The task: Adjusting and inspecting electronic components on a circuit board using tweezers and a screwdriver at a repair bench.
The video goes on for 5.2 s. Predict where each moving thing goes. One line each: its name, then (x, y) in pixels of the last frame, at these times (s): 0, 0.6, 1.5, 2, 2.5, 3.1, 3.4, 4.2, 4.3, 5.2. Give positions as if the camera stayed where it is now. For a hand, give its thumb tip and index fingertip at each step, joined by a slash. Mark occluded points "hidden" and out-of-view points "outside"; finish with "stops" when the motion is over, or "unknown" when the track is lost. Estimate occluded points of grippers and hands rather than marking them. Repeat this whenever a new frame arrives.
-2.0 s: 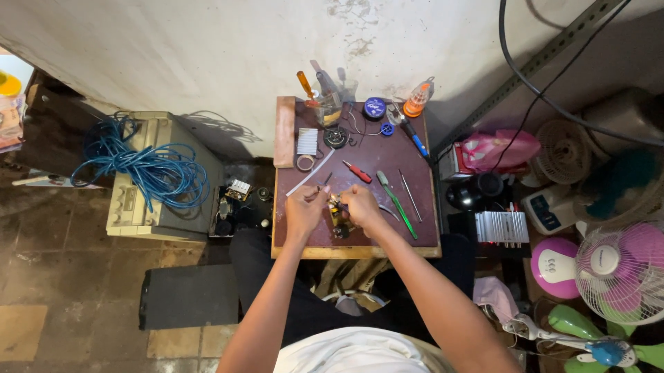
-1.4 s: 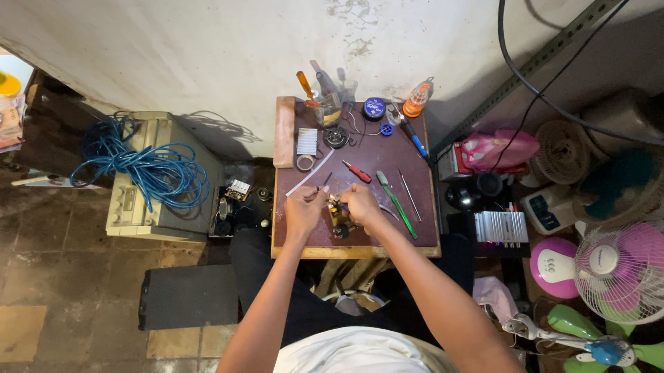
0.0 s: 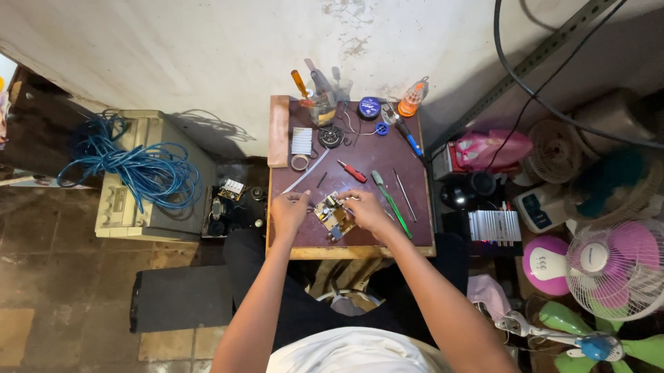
yellow-brown circuit board with wires: (334, 217) (336, 212) (340, 213) (343, 208) (346, 203) (348, 205) (354, 206) (357, 207) (359, 209) (385, 272)
left hand: (310, 196)/(307, 199) (320, 193)/(319, 193) (321, 193)/(321, 195) (319, 193)/(318, 195) (330, 185)/(332, 188) (336, 172)/(335, 174) (344, 174)/(332, 150) (352, 202)/(330, 185) (354, 204)/(336, 188) (384, 262)/(392, 227)
right hand: (346, 205)/(337, 198) (341, 205)/(335, 201) (340, 191)/(343, 186) (333, 233)/(362, 204) (333, 228)/(358, 203) (335, 224)/(354, 206) (345, 220)/(357, 212) (345, 226)/(368, 213) (342, 229)/(370, 216) (407, 222)/(406, 209)

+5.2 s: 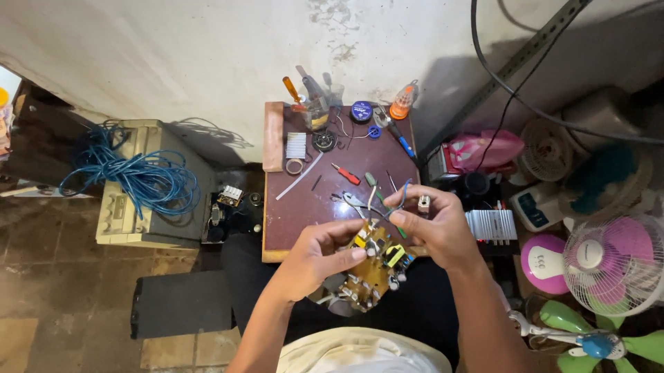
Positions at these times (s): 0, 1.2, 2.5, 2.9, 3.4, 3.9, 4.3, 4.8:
yellow-brown circuit board with wires: (371, 266) (379, 280) (374, 281) (371, 269) (371, 272) (373, 276) (373, 275) (363, 257)
blue lighter with metal top: (424, 204) (425, 216) (422, 210) (423, 216) (423, 215) (421, 216) (421, 218) (409, 225)
left hand: (370, 256)/(377, 222) (369, 258)/(380, 222) (361, 260)/(371, 228) (366, 254)/(375, 216) (361, 252)/(374, 221) (363, 256)/(376, 224) (364, 255)/(375, 222) (360, 244)/(364, 213)
right hand: (393, 218)/(392, 205) (387, 226)/(391, 222) (389, 225)/(388, 221) (388, 228)/(389, 221) (392, 226)/(390, 225) (393, 230)/(391, 228) (391, 227)/(388, 228) (416, 230)/(398, 206)

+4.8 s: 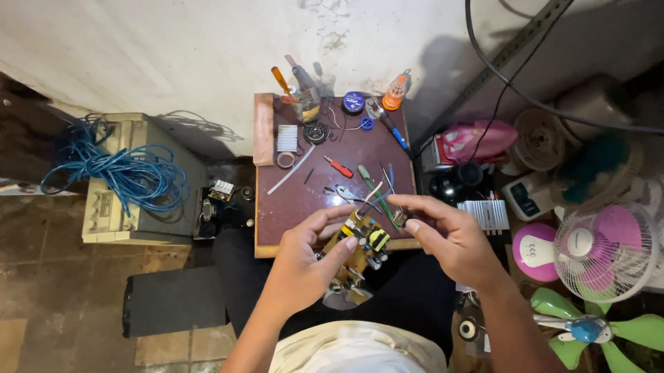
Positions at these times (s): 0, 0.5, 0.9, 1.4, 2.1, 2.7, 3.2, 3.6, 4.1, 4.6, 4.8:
yellow-brown circuit board with wires: (356, 254) (358, 253) (357, 257) (359, 256) (354, 261) (360, 282) (357, 286) (355, 270) (357, 272) (357, 282) (357, 284)
blue lighter with metal top: (403, 220) (385, 223) (385, 223) (388, 220) (411, 204) hidden hidden hidden hidden hidden hidden
left hand: (352, 240)/(357, 209) (359, 241)/(351, 195) (359, 243)/(351, 194) (360, 243)/(353, 195) (354, 243)/(350, 200) (348, 262)/(360, 234) (349, 265)/(360, 236) (353, 256)/(355, 224) (352, 254)/(358, 226) (355, 260)/(364, 237) (356, 262)/(367, 238)
right hand: (410, 225)/(391, 200) (391, 222)/(387, 220) (391, 223)/(384, 221) (395, 218)/(386, 213) (419, 202)/(410, 196) (389, 214)/(380, 207) (352, 223)/(346, 217) (352, 215)/(347, 201) (402, 207)/(396, 196) (382, 224)/(371, 232) (385, 227)/(371, 235)

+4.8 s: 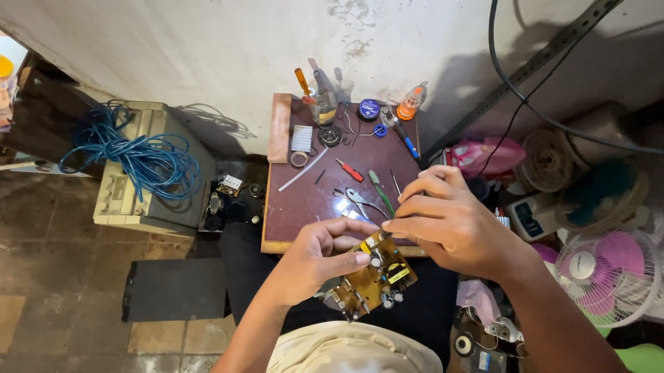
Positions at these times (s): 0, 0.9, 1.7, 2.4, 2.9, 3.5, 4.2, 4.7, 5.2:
yellow-brown circuit board with wires: (370, 277) (329, 255) (294, 250) (318, 253) (331, 263) (333, 267) stops
short black heat-shrink sleeve: hidden (338, 191) (338, 193) (373, 173) (395, 185) (391, 201) (392, 204) (390, 205) (382, 205)
left hand: (370, 256)/(381, 235) (321, 241)/(326, 218) (285, 234)/(290, 218) (312, 232)/(321, 217) (325, 241)/(335, 223) (327, 247)/(340, 227) (331, 249)/(343, 228) stops
right hand: (402, 223)/(388, 230) (437, 162)/(432, 145) (343, 202)/(345, 199) (374, 178)/(376, 158) (398, 192)/(395, 176) (398, 198)/(394, 190) (399, 204)/(397, 197) (396, 206)/(395, 197) (391, 205)/(394, 202)

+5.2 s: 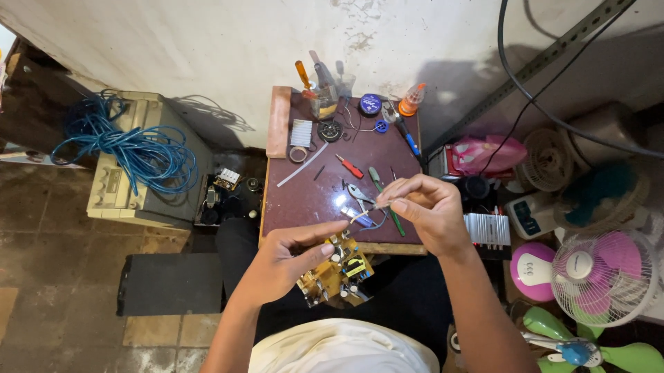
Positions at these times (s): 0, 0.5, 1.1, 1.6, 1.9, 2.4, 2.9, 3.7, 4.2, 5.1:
yellow-brown circuit board with wires: (335, 270) (334, 274) (331, 273) (333, 266) (324, 237) (315, 228) stops
short black heat-shrink sleeve: (383, 204) (380, 211) (377, 217) (378, 216) (359, 200) hidden hidden hidden hidden hidden
left hand: (331, 248)/(347, 226) (332, 250)/(350, 228) (327, 252)/(345, 227) (329, 245)/(342, 220) (329, 227)/(334, 211) (326, 211)/(327, 208) (324, 210)/(324, 204) (334, 207)/(339, 207) (337, 209)/(336, 210) (335, 213)/(341, 196)
right hand: (392, 204)/(395, 201) (389, 204)/(391, 207) (384, 212)/(385, 210) (385, 219)/(384, 210) (367, 203)/(366, 196) (355, 208)/(355, 201) (350, 212)/(351, 204) stops

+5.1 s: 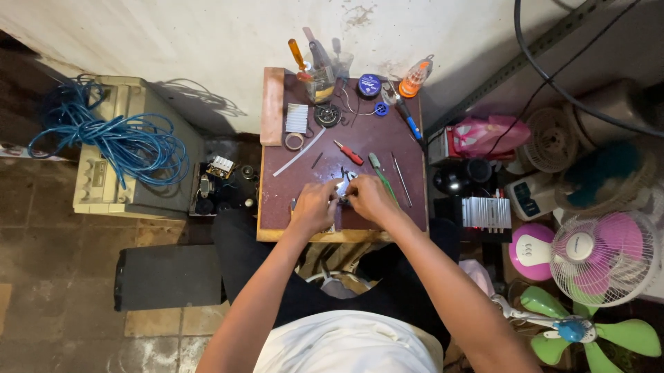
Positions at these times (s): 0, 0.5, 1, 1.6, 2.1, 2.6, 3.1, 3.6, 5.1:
left hand: (335, 203)/(341, 184) (337, 201)/(347, 177) (336, 202)/(347, 180) (338, 204)/(338, 193) (339, 201)/(339, 201) (338, 202)/(337, 200) (334, 199)/(337, 202) (336, 200)/(337, 200) (347, 205)/(342, 203)
right hand: (349, 197)/(347, 195) (350, 197)/(348, 194) (344, 193)/(344, 190) (350, 196)/(347, 188) (349, 199)/(348, 195) (350, 197)/(350, 190) (346, 200)/(346, 195) (346, 200)/(347, 196) (387, 218)/(387, 210)

